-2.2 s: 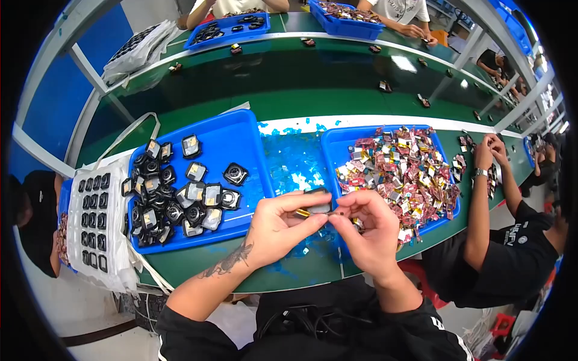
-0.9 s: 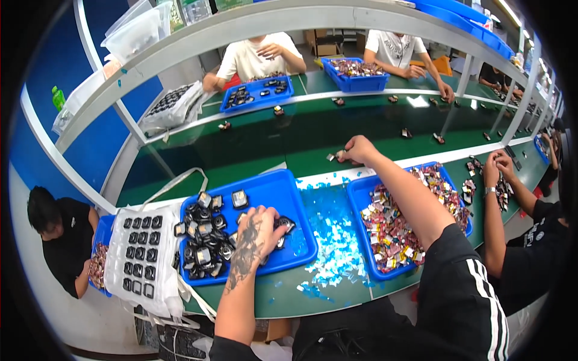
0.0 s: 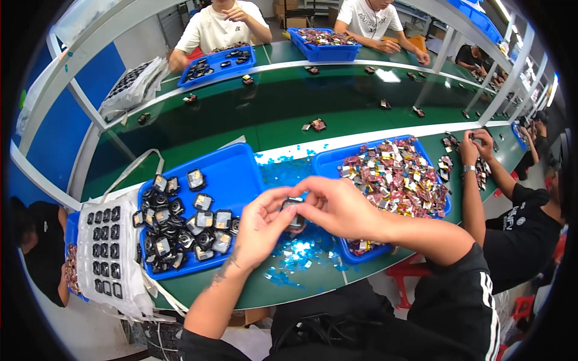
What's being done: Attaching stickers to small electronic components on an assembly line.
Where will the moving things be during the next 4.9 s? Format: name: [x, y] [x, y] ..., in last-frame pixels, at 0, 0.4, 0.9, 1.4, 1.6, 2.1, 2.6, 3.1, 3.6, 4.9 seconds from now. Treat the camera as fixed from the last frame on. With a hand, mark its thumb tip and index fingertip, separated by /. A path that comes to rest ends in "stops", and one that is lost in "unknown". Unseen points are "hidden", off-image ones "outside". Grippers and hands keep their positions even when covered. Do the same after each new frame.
black square casing: [294, 215] [283, 204] [287, 207] [291, 210] [295, 216] [286, 211] [302, 214] [308, 208] stops
red circuit board with battery: hidden [344, 170] [352, 173] [327, 218] [328, 224] [314, 211] [317, 227] [315, 231] [316, 233] [318, 220]
left hand: [294, 210]/[291, 191] [288, 206]/[290, 193] [293, 203]/[297, 188] [316, 227]/[312, 217] [319, 233]/[316, 224] [308, 218]/[309, 201] [308, 225]/[307, 190] [308, 225]/[311, 191] [309, 227]/[312, 198] [312, 227]/[315, 211]
right hand: [301, 205]/[299, 201] [341, 172]/[347, 165] [350, 175]/[352, 172] [324, 214]/[324, 215] [320, 212]/[322, 221] [314, 211]/[311, 207] [313, 216]/[306, 206] [314, 216]/[315, 213] [314, 218]/[319, 216] [331, 219]/[332, 212]

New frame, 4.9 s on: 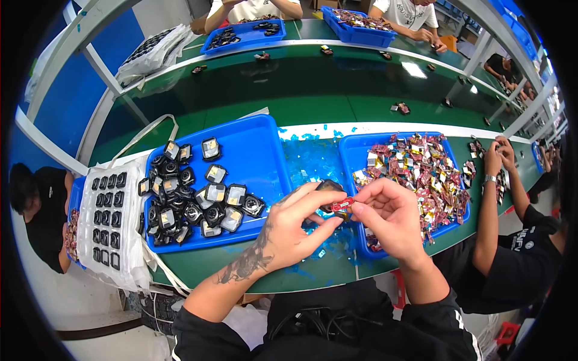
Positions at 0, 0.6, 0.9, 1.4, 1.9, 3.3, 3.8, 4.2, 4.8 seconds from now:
black square casing: [329, 194] [340, 196] [338, 193] [340, 198] [340, 197] [370, 107] stops
red circuit board with battery: [339, 207] [348, 206] [349, 206] [342, 207] [339, 206] [365, 104] stops
black square casing: [215, 193] [215, 193] [215, 193] [215, 193] [215, 193] [220, 179] [314, 204] [321, 226] [313, 199]
left hand: [334, 214]/[339, 197] [335, 216]/[341, 210] [336, 221]/[339, 190] [329, 217]/[339, 195] [330, 217]/[340, 194] [232, 188]/[231, 183] [320, 196]/[319, 183] [327, 223]/[328, 205] [314, 188]/[320, 176]
right hand: [355, 208]/[356, 201] [360, 211]/[361, 201] [351, 210]/[365, 189] [344, 212]/[358, 187] [346, 203]/[356, 181] [353, 91]/[357, 89] [330, 207]/[326, 195] [333, 223]/[329, 212] [402, 181]/[397, 176]

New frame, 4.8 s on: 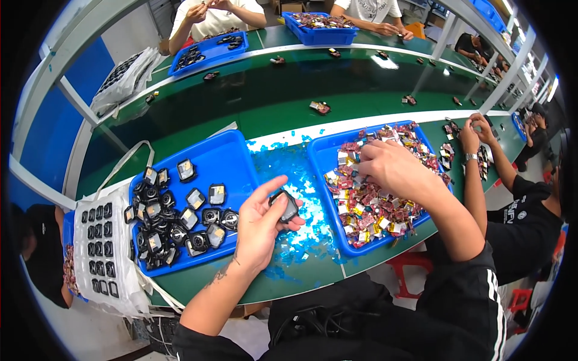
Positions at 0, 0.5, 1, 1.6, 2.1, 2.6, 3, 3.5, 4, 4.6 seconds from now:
black square casing: [284, 207] [295, 214] [283, 213] [270, 209] [290, 223] [290, 197] [292, 193] [295, 193] [292, 192] [297, 200]
red circuit board with battery: [360, 166] [325, 225] [316, 217] [301, 199] [315, 227] [309, 217] [312, 223] [312, 223] [312, 223] [308, 232]
left hand: [284, 196]/[290, 183] [330, 236]/[328, 214] [316, 224]/[314, 214] [302, 209]/[304, 206] [308, 224]/[320, 219] [296, 211]/[295, 176] [299, 211]/[301, 178] [301, 213]/[301, 179] [299, 210]/[297, 175] [303, 217]/[302, 182]
right hand: [374, 175]/[367, 171] [333, 218]/[334, 207] [321, 213]/[324, 208] [332, 194]/[329, 183] [331, 212]/[324, 205] [307, 205]/[308, 196] [306, 202]/[305, 195] [308, 205]/[307, 198] [308, 202]/[307, 198] [310, 205]/[325, 200]

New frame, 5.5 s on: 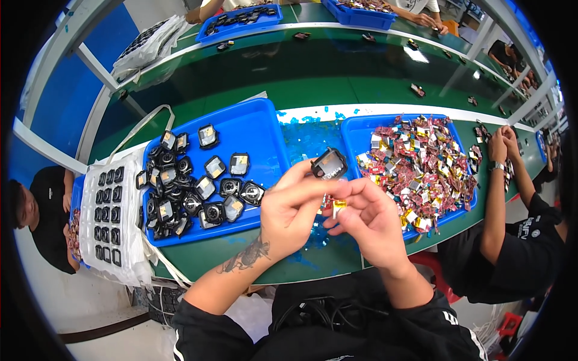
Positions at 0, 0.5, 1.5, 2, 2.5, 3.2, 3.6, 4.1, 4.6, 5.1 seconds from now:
black square casing: [330, 165] [329, 181] [329, 191] [339, 191] [343, 187] [347, 181] [330, 188] [341, 81] [355, 82] [355, 82]
red circuit board with battery: [333, 206] [342, 205] [332, 205] [343, 201] [346, 194] [340, 193] [319, 195] [331, 81] [350, 77] [350, 77]
black square casing: [215, 166] [215, 166] [215, 166] [215, 166] [215, 166] [215, 166] [215, 166] [217, 163] [275, 159] [290, 162]
left hand: [315, 190]/[326, 161] [328, 194]/[338, 179] [325, 206]/[334, 193] [345, 208]/[344, 201] [345, 205]/[349, 179] [343, 198]/[344, 160] [337, 197]/[328, 157] [246, 170]/[231, 163] [282, 152]/[283, 145] [293, 156]/[293, 143]
right hand: [334, 212]/[336, 197] [350, 212]/[349, 200] [353, 198]/[354, 188] [361, 196]/[364, 202] [359, 196]/[364, 176] [356, 190]/[368, 178] [346, 195]/[354, 163] [339, 90]/[345, 77] [377, 130]/[377, 129] [371, 161]/[362, 155]

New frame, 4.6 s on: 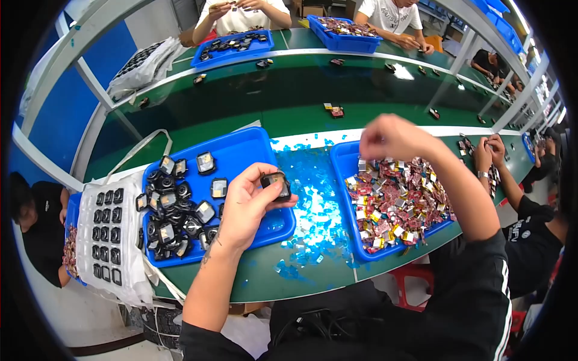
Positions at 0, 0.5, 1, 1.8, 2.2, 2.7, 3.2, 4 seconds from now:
black square casing: [275, 186] [287, 188] [282, 192] [312, 204] [310, 204] [293, 197] [305, 188] [319, 191]
red circuit board with battery: hidden [353, 183] [348, 185] [331, 237] [328, 234] [314, 204] [335, 204] [325, 211]
left hand: [280, 179]/[280, 172] [290, 182]/[289, 170] [295, 184]/[299, 173] [332, 230]/[330, 223] [331, 228]/[329, 224] [318, 205]/[317, 203] [309, 199]/[312, 172] [320, 209]/[318, 179]
right hand: [366, 155]/[365, 153] [360, 184]/[352, 178] [360, 186]/[361, 180] [343, 216]/[342, 219] [344, 212]/[345, 217] [345, 203]/[346, 193] [341, 196]/[337, 184] [327, 199]/[326, 193]

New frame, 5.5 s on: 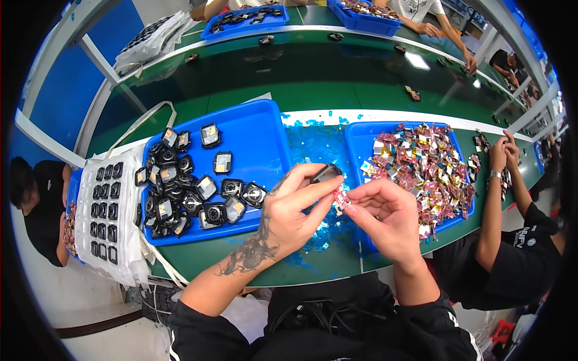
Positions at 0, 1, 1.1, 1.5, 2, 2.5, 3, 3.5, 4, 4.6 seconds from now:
black square casing: [326, 175] [344, 191] [345, 190] [346, 185] [350, 187] [347, 188] [339, 87] [352, 88] stops
red circuit board with battery: [341, 199] [348, 206] [349, 206] [349, 200] [355, 203] [350, 200] [329, 85] [347, 84] stops
black square casing: [254, 194] [254, 194] [254, 194] [254, 194] [254, 194] [254, 194] [260, 193] [280, 157] [314, 186] [302, 168]
left hand: [331, 195]/[339, 178] [343, 209]/[349, 191] [343, 207]/[350, 186] [341, 206]/[352, 182] [348, 206]/[351, 163] [343, 200]/[354, 170] [261, 208]/[258, 180] [277, 166]/[285, 160] [307, 178]/[315, 184] [305, 172]/[303, 149]
right hand: [349, 209]/[351, 192] [354, 205]/[364, 194] [355, 204]/[366, 194] [355, 199]/[373, 194] [362, 199]/[382, 200] [352, 197]/[363, 169] [339, 94]/[344, 77] [298, 128]/[294, 134] [325, 201]/[330, 183] [422, 152]/[421, 145]

